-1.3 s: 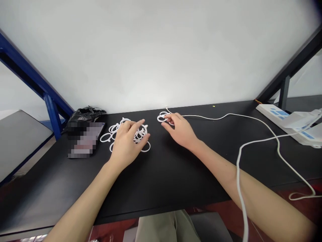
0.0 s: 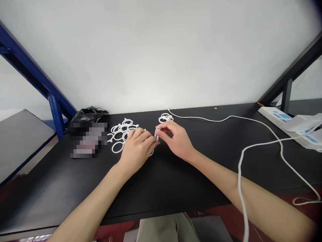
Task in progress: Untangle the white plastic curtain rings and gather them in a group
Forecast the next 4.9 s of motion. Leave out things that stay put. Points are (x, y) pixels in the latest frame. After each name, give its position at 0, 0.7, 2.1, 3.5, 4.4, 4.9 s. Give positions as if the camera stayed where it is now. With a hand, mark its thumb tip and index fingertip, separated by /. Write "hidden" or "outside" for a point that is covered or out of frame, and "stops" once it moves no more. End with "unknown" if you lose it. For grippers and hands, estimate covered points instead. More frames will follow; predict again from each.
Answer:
white plastic curtain ring: hidden hidden (155, 127) (156, 134) hidden hidden
white plastic curtain ring: hidden hidden hidden hidden (157, 125) (152, 134)
left hand: (157, 141)/(155, 144) (153, 139)/(152, 141) (152, 136)/(149, 129) (154, 140)/(156, 139) (146, 133)/(145, 125) (153, 142)/(151, 128)
right hand: (157, 132)/(155, 130) (160, 131)/(155, 130) (160, 129)/(160, 133) (159, 127)/(161, 132) (164, 129)/(160, 125) (157, 136)/(152, 133)

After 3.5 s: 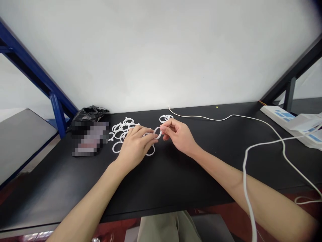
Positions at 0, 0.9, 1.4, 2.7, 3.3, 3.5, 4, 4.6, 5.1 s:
white plastic curtain ring: hidden (158, 124) (153, 133) hidden hidden hidden hidden hidden hidden
white plastic curtain ring: hidden hidden hidden (164, 121) (167, 123) (161, 126) (163, 125) (155, 128) (155, 131)
left hand: (155, 139)/(157, 138) (147, 132)/(146, 124) (154, 141)/(152, 127) (147, 133)/(142, 124) (147, 135)/(144, 127) (147, 134)/(144, 127) (149, 135)/(146, 128) (151, 135)/(154, 130) (152, 135)/(154, 137)
right hand: (160, 125)/(162, 131) (165, 128)/(161, 124) (158, 134)/(153, 132) (170, 125)/(169, 118) (174, 127)/(169, 119) (171, 127)/(168, 122) (168, 129)/(162, 127) (159, 132)/(157, 134) (158, 128)/(159, 127)

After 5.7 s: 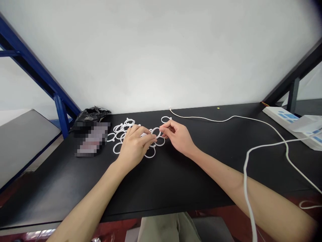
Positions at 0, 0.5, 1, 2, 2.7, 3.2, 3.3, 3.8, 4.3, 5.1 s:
white plastic curtain ring: (166, 120) (167, 119) (167, 123) (154, 133) (156, 137) (158, 129) (158, 133) hidden hidden hidden
left hand: (154, 138)/(155, 138) (148, 135)/(147, 134) (149, 135)/(148, 135) (150, 133)/(152, 133) (151, 134)/(153, 132) (148, 136)/(138, 125) (150, 138)/(142, 127) (144, 131)/(139, 121) (145, 132)/(143, 124) (146, 133)/(143, 124)
right hand: (160, 126)/(161, 130) (172, 126)/(172, 124) (170, 127)/(168, 127) (155, 136)/(152, 134) (158, 131)/(158, 133) (164, 130)/(164, 131) (163, 131)/(163, 133) (151, 144)/(152, 129) (147, 152)/(147, 130) (147, 155)/(147, 130)

